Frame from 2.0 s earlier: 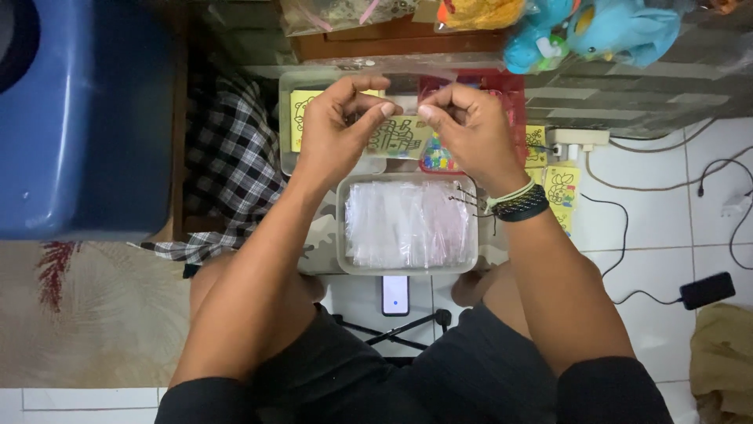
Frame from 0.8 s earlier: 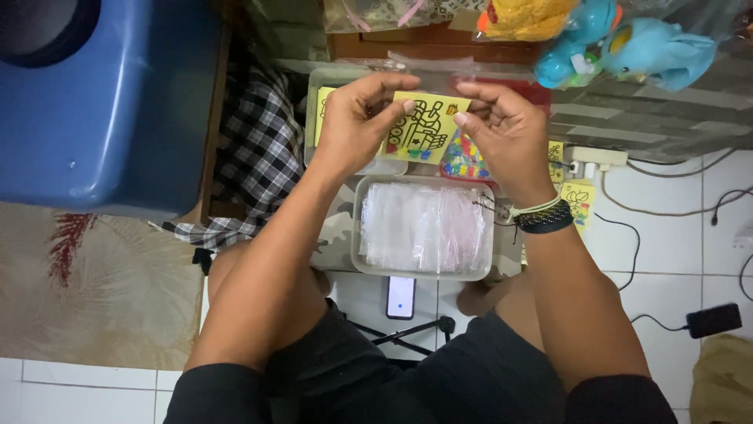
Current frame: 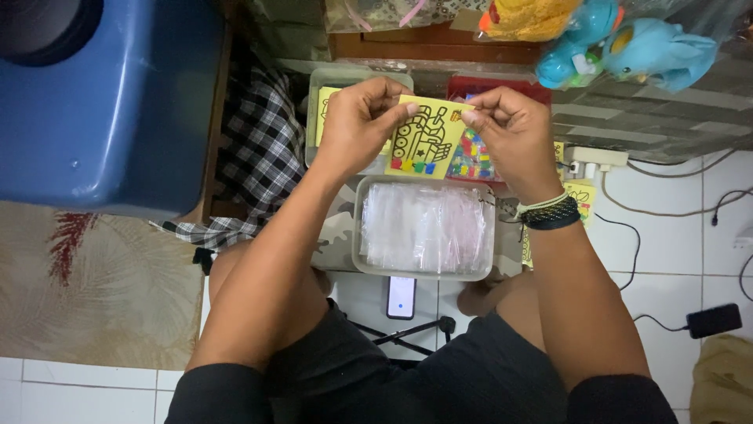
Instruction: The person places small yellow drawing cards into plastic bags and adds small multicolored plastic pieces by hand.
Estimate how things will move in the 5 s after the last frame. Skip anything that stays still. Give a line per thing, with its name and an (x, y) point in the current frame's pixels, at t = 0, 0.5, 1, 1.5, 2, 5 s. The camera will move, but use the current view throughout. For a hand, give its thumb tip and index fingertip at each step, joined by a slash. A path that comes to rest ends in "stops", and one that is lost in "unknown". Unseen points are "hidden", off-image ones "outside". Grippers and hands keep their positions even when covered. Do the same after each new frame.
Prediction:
bagged yellow tank card with colored pieces: (428, 137) (434, 141) (443, 132) (438, 108) (440, 107) (614, 191)
left hand: (416, 106)/(412, 106) (415, 111)/(409, 118) (418, 151)/(438, 121) (415, 128)/(426, 105) (418, 116)/(413, 114) (395, 181)/(406, 165)
right hand: (463, 112)/(466, 111) (472, 106)/(472, 106) (486, 97)/(487, 95) (478, 99)/(482, 99) (479, 95)/(484, 97) (650, 189)/(640, 192)

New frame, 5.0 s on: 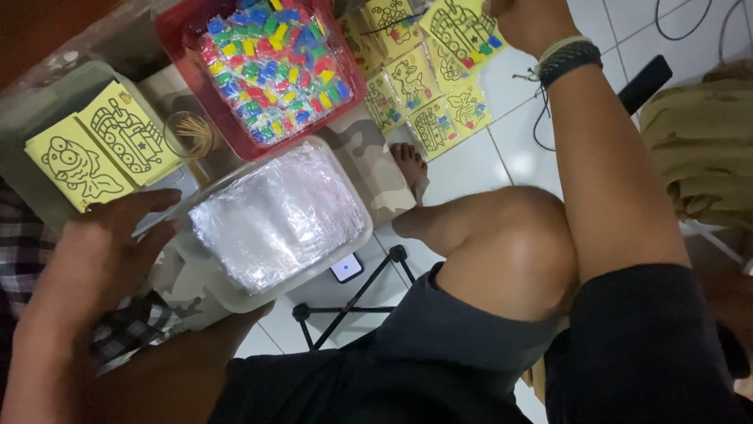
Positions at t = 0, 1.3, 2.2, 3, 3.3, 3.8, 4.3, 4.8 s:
bagged yellow tank card with colored pieces: (466, 28) (464, 116) (455, 118) stops
clear plastic bag: hidden hidden hidden (196, 209) (77, 200) (74, 205) (70, 218) (43, 215)
left hand: (171, 227)/(170, 197) (254, 226)/(241, 204) (268, 216)/(264, 202) (219, 229)/(224, 215) (64, 280)/(93, 181) (85, 244)/(85, 205) (61, 230)/(65, 216) (53, 222)/(53, 202)
right hand: (500, 3)/(492, 15) (491, 99)/(487, 105) (255, 141)/(240, 108) (209, 210)/(186, 206) (114, 172)/(112, 165) (72, 181)/(71, 172) (28, 172)/(27, 148) (42, 215)/outside

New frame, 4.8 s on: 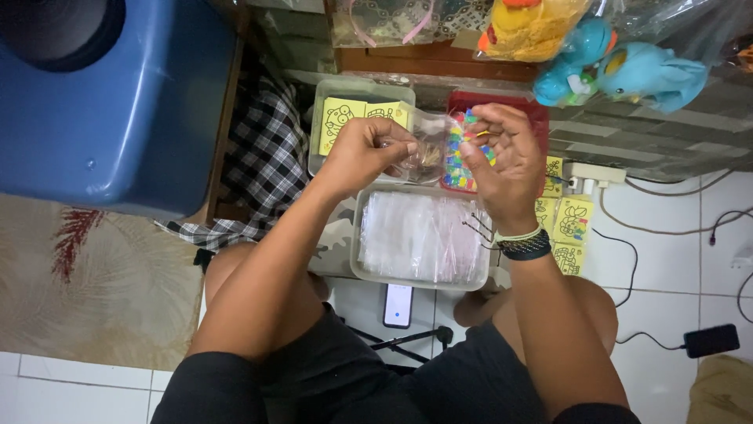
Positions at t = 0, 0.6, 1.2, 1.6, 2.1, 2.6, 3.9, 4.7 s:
clear plastic bag: (433, 144) (437, 129) (437, 159) (447, 140) (441, 142) (430, 150) (363, 71) (342, 73)
left hand: (414, 149)/(417, 141) (415, 146)/(409, 109) (427, 177)/(441, 144) (439, 164)/(449, 134) (435, 155)/(441, 135) (433, 160)/(435, 142) (355, 94)/(352, 78) (336, 87)/(334, 72)
right hand: (459, 144)/(477, 113) (465, 139)/(472, 123) (441, 153)/(460, 122) (486, 128)/(508, 103) (463, 139)/(493, 104) (438, 163)/(445, 143) (352, 161)/(349, 159) (327, 111)/(326, 94)

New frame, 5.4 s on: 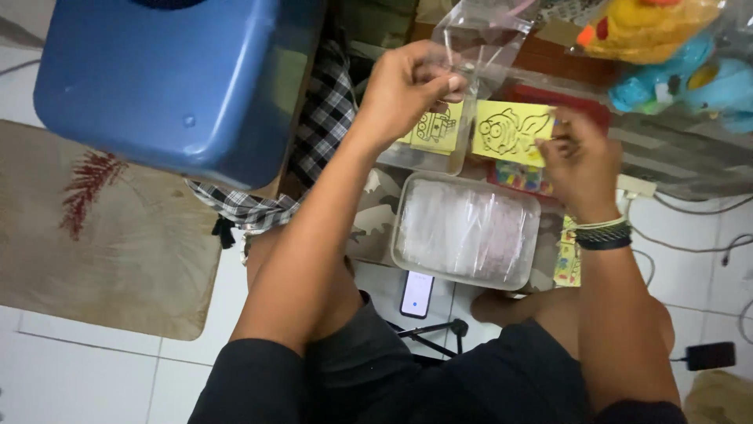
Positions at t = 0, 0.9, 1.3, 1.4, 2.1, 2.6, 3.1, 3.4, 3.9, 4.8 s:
clear plastic bag: (476, 57) (512, 134) (506, 150) (508, 152) (508, 170) (509, 168) (508, 169) (509, 168) (518, 161) (511, 157)
yellow fish drawing card: (513, 132) (638, 96) (599, 114) (596, 117) (603, 112) (612, 124) (601, 131) (597, 133) (577, 143) (540, 164)
left hand: (464, 78)/(459, 71) (495, 137)/(497, 127) (496, 154)/(499, 141) (497, 157)/(501, 144) (504, 183)/(507, 170) (498, 179)/(505, 164) (496, 177)/(509, 165) (500, 176)/(506, 171) (505, 178)/(509, 169) (510, 156)/(505, 154)
right hand: (537, 142)/(552, 108) (653, 105)/(668, 108) (614, 113)/(626, 107) (612, 114)/(621, 106) (619, 108)/(629, 102) (627, 109)/(634, 92) (615, 114)/(622, 96) (609, 116)/(613, 97) (579, 120)/(591, 115) (549, 138)/(542, 137)

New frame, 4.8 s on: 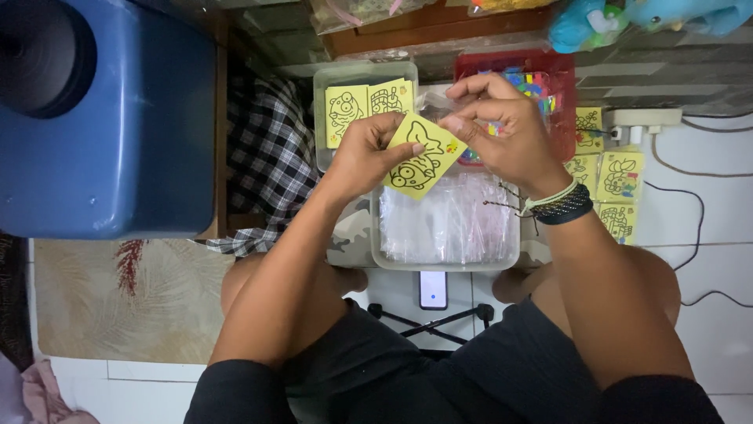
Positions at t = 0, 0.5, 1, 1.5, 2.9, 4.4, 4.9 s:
clear plastic bag: (421, 148) (417, 164) (407, 171) (425, 150) (400, 113) (429, 131) (427, 131)
yellow fish drawing card: (420, 155) (413, 170) (404, 178) (420, 156) (393, 128) (423, 141) (423, 140)
small packet of multicolored pieces: hidden hidden hidden hidden hidden (469, 106) (447, 124)
left hand: (424, 146)/(419, 145) (426, 145)/(432, 122) (420, 150)/(424, 126) (418, 159)/(422, 144) (383, 132)/(372, 129) (414, 146)/(401, 143) (411, 147)/(402, 142)
right hand: (446, 121)/(443, 121) (433, 143)/(433, 143) (427, 151)/(426, 147) (443, 121)/(445, 121) (495, 128)/(494, 127) (483, 90)/(481, 85) (472, 106)/(467, 96)

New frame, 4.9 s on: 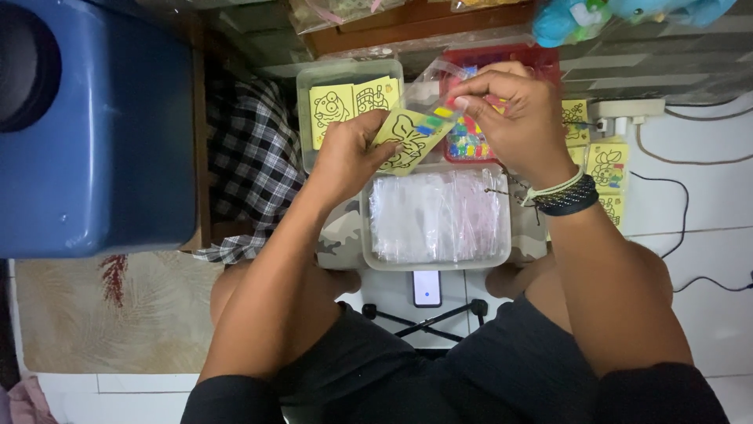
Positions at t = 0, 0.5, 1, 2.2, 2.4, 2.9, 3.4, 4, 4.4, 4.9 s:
clear plastic bag: (413, 130) (411, 135) (389, 110) (379, 101) (378, 101) (391, 101) (430, 132) (433, 140) (424, 141) (421, 134)
yellow fish drawing card: (409, 139) (409, 142) (386, 119) (377, 107) (376, 108) (388, 110) (426, 139) (429, 147) (420, 147) (419, 140)
small packet of multicolored pieces: (433, 122) (418, 141) (403, 114) (380, 113) (379, 114) (390, 117) (428, 143) (429, 155) (426, 154) (426, 146)
thin wooden stick: hidden hidden hidden hidden hidden (486, 77) (493, 86) (445, 123) (430, 131) hidden
left hand: (398, 147)/(389, 142) (398, 148)/(387, 144) (379, 126)/(381, 105) (366, 112)/(356, 111) (367, 112)/(363, 104) (378, 116)/(376, 103) (412, 145)/(406, 138) (416, 153)/(410, 150) (413, 152)/(398, 153) (414, 145)/(410, 140)
right hand: (458, 103)/(452, 93) (441, 117)/(436, 115) (482, 71)/(471, 67) (431, 126)/(425, 115) (430, 121)/(429, 115) (513, 58)/(507, 60) (519, 63)/(516, 67) (457, 104)/(460, 105) (436, 116)/(440, 115) (450, 107)/(453, 108)

